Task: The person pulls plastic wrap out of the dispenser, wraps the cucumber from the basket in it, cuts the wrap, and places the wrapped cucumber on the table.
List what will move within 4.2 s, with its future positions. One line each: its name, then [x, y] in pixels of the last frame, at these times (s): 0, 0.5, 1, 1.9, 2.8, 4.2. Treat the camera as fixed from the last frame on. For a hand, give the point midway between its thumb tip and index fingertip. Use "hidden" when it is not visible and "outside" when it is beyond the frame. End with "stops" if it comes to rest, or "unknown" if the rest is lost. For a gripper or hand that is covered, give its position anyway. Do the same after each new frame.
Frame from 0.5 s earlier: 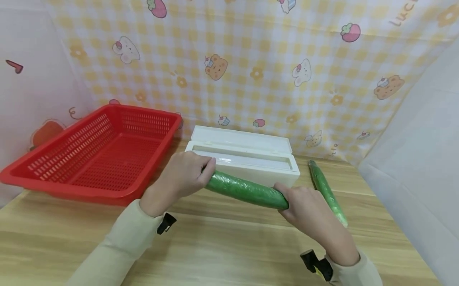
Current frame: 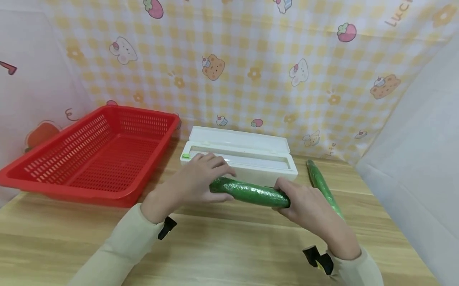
plastic-wrapped green cucumber: [251, 193] [255, 188] [260, 159] [254, 167] [321, 160] [341, 195]
left hand: [232, 186] [232, 187] [243, 181] [246, 178] [212, 172] [213, 177]
right hand: [274, 203] [283, 174] [277, 169] [254, 184] [323, 162] [346, 194]

